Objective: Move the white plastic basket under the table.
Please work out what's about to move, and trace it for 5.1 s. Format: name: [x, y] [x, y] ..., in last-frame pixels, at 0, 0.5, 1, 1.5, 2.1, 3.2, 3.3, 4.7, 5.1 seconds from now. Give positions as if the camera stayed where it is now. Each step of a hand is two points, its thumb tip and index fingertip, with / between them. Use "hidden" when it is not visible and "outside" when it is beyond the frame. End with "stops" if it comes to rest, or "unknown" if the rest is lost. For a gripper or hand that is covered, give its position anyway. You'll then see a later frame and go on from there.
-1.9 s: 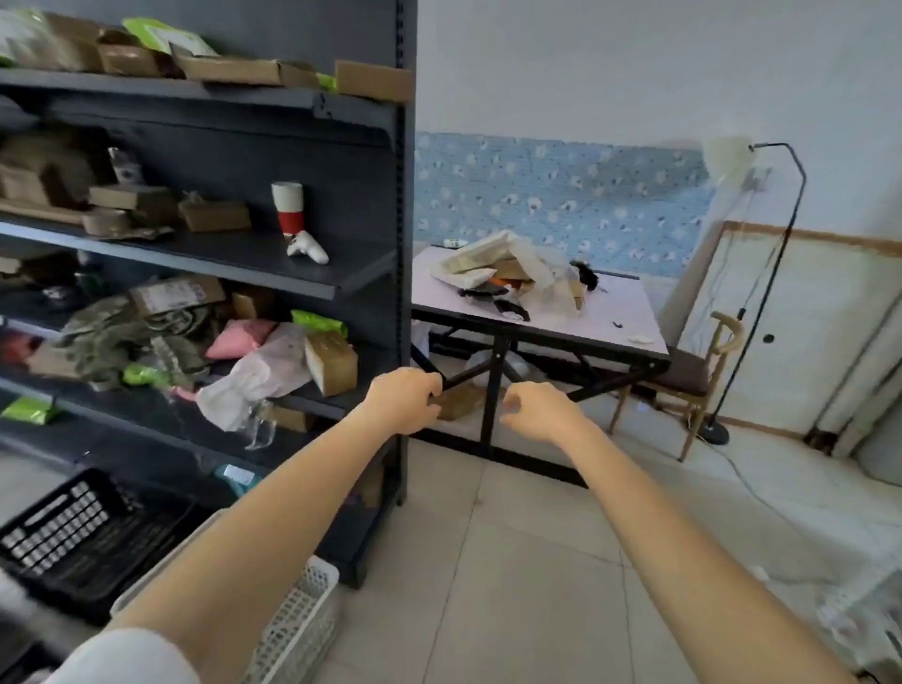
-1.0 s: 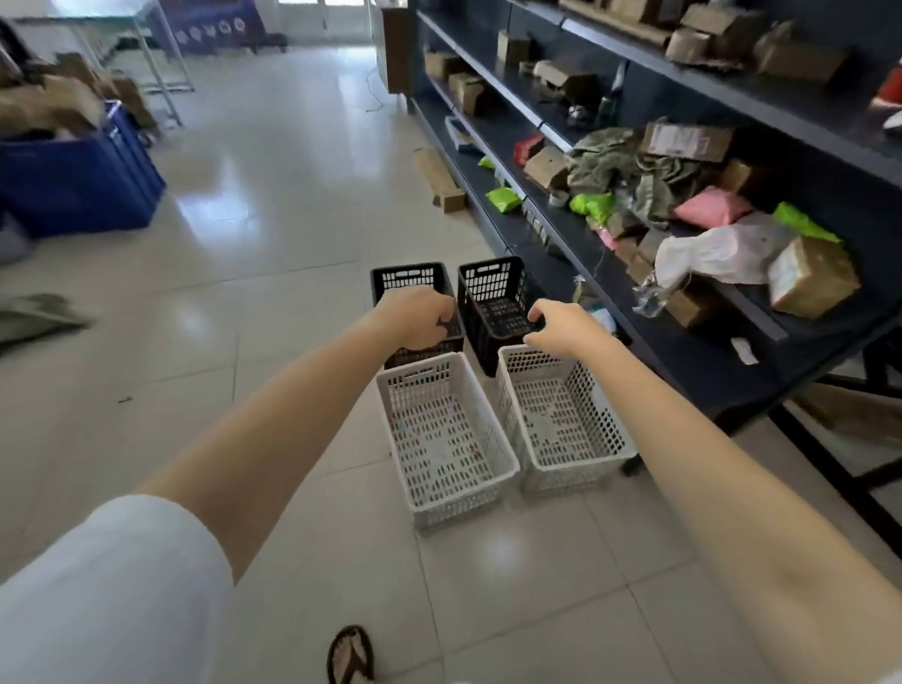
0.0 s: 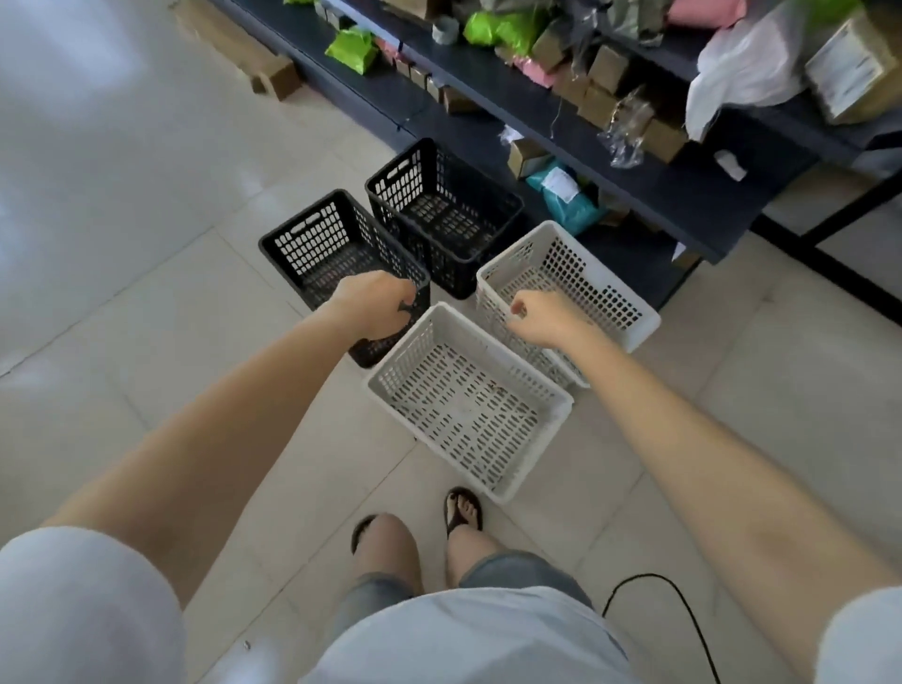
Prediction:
white plastic basket: [468, 402] [468, 402] [468, 402] [465, 406] [474, 431] [787, 414] [814, 403] [834, 333] [834, 333]
left hand: [406, 308]/[407, 298] [408, 308]/[417, 305] [397, 352]/[408, 343] [398, 350]/[411, 339] [416, 351]/[428, 343] [755, 281]/[763, 273] [796, 269]/[797, 257] [818, 262]/[827, 258] [821, 265]/[822, 262]
right hand: [513, 320]/[516, 314] [506, 377]/[512, 386] [508, 436]/[523, 436] [526, 453]/[537, 445] [560, 495]/[561, 478] outside outside outside outside

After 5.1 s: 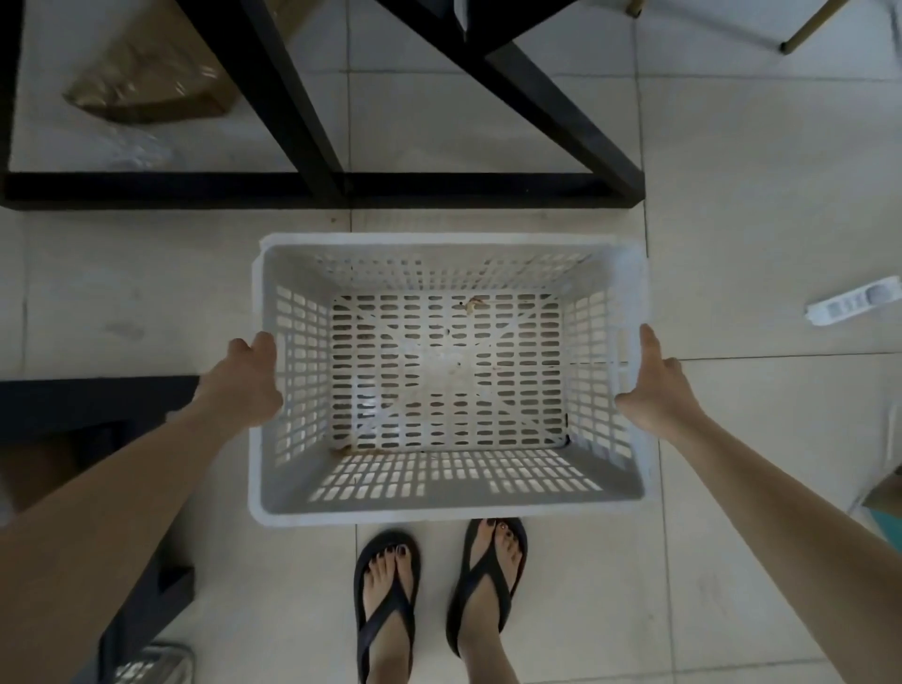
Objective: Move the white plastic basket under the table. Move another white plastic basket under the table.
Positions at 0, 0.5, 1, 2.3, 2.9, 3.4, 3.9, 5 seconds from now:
white plastic basket: [451, 377] [472, 387] stops
left hand: [257, 388]/[265, 361] [208, 433]/[212, 399] unknown
right hand: [628, 401]/[646, 321] [627, 425]/[630, 379] unknown

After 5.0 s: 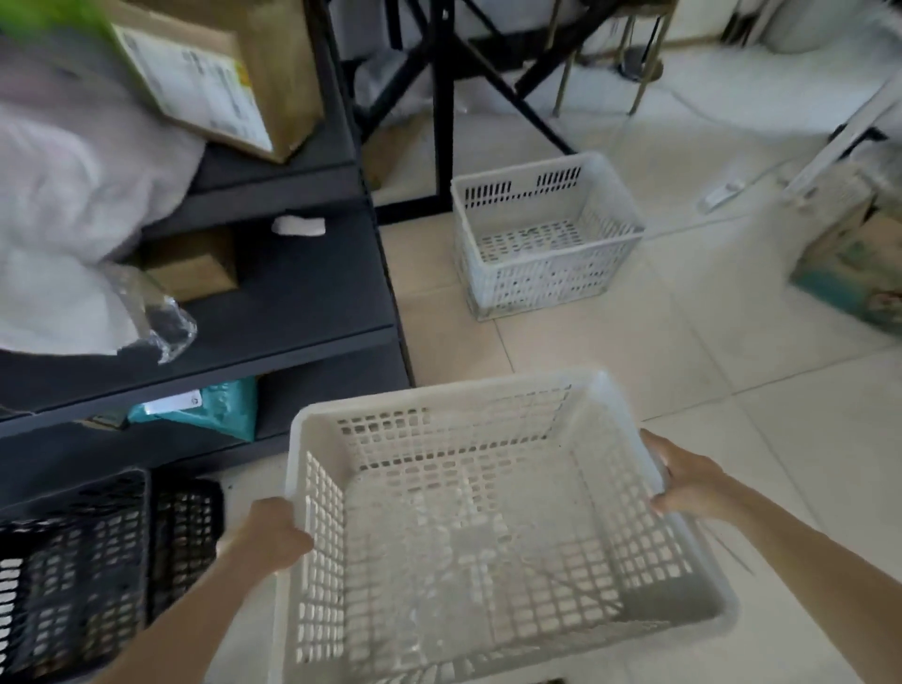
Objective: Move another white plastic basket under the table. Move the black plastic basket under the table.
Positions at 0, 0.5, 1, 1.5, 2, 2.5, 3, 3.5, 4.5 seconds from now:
white plastic basket: [493, 533] [667, 316] [625, 133] [571, 110] [562, 120] [571, 94] [599, 92] [599, 92] hidden
left hand: [303, 538]/[289, 525] [468, 296]/[458, 294] [480, 132]/[471, 149] [470, 123]/[457, 132] [466, 132]/[451, 139] [478, 100]/[462, 111] outside/[527, 1] outside/[621, 2] unknown
right hand: [654, 503]/[642, 427] [845, 280]/[824, 224] [760, 113]/[765, 89] [674, 94]/[680, 92] [666, 104]/[668, 99] [661, 71]/[664, 73] outside outside unknown

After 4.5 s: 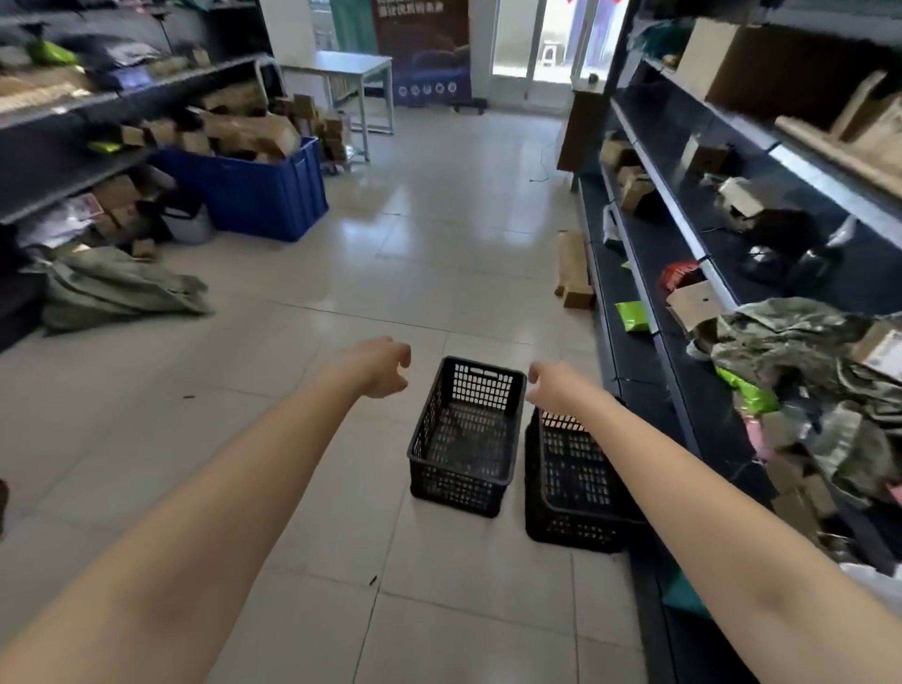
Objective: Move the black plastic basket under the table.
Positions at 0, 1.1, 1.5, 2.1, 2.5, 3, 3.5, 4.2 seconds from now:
black plastic basket: [468, 434] [468, 434] [468, 434] [468, 434] [468, 434] [467, 431] [460, 420] [485, 452]
left hand: [406, 380]/[405, 362] [430, 233]/[440, 231] [482, 255]/[493, 259] [480, 331]/[492, 338] [470, 358]/[485, 364] [476, 359]/[484, 365] [482, 344]/[492, 349] [541, 341]/[578, 346]
right hand: [532, 392]/[530, 381] [467, 270]/[484, 268] [491, 304]/[510, 310] [461, 394]/[475, 404] [448, 438]/[464, 447] [448, 451]/[465, 467] [440, 446]/[465, 466] [419, 487]/[465, 533]

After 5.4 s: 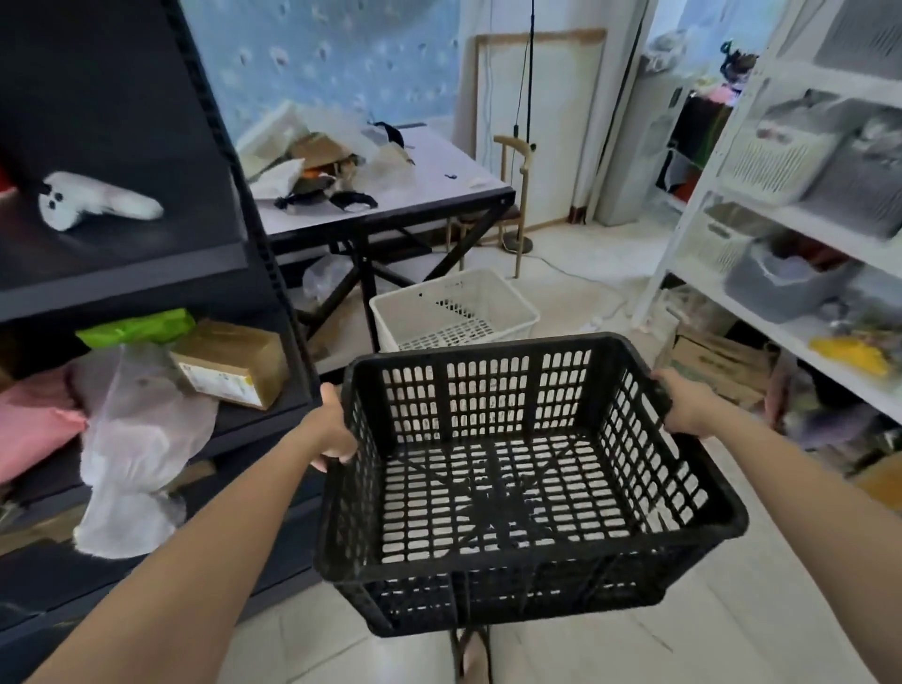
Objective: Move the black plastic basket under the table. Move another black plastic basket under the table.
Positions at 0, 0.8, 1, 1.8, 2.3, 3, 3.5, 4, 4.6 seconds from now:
black plastic basket: [514, 479] [476, 257] [466, 246] [459, 249] [462, 246] [492, 233] [492, 233] hidden hidden
left hand: [343, 453]/[326, 379] [388, 270]/[371, 240] [385, 263]/[374, 233] [382, 271]/[374, 248] [386, 260]/[367, 249] [391, 287]/[370, 294] [367, 441]/[339, 465] outside outside
right hand: [662, 424]/[652, 376] [544, 221]/[539, 202] [526, 218]/[524, 200] [517, 224]/[511, 208] [505, 219]/[505, 214] [424, 237]/[418, 240] [354, 350]/[341, 357] [253, 662]/[228, 672] outside

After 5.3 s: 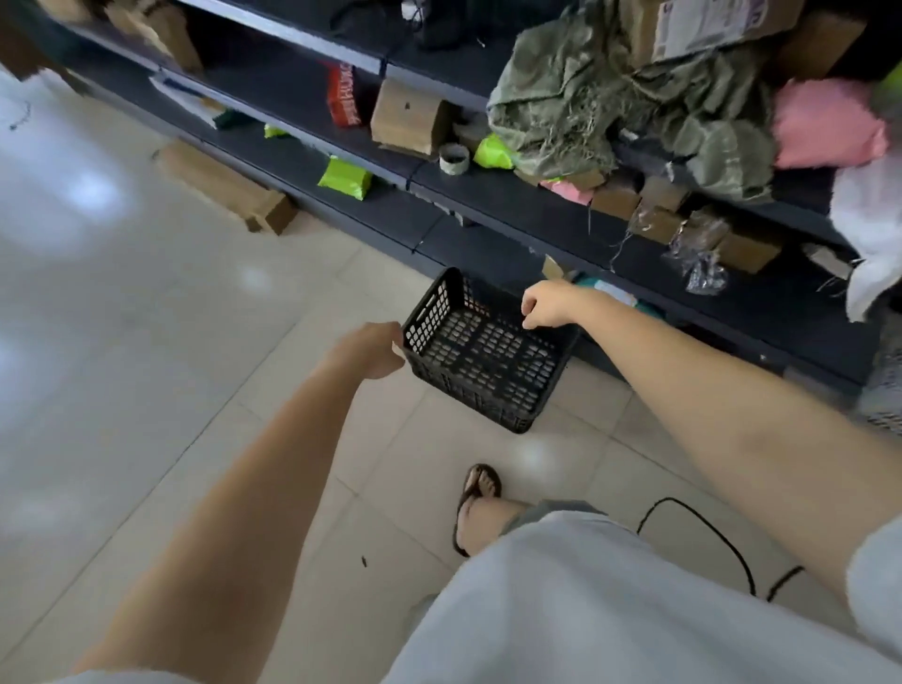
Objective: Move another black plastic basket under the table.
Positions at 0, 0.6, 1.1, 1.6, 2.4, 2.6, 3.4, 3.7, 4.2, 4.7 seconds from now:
black plastic basket: [486, 350] [486, 350] [486, 350] [486, 350] [486, 362] [487, 373] [613, 460] [744, 524] outside outside
left hand: [400, 357]/[398, 341] [390, 251]/[405, 235] [406, 273]/[422, 260] [419, 320]/[431, 305] [421, 311]/[435, 294] [424, 304]/[443, 285] [517, 309]/[544, 295] [633, 334]/[648, 333] outside outside
right hand: [524, 324]/[525, 316] [510, 283]/[521, 273] [512, 347]/[535, 332] [531, 387]/[548, 369] [548, 398]/[566, 372] [558, 414]/[574, 385] [778, 634]/[835, 577] outside outside outside

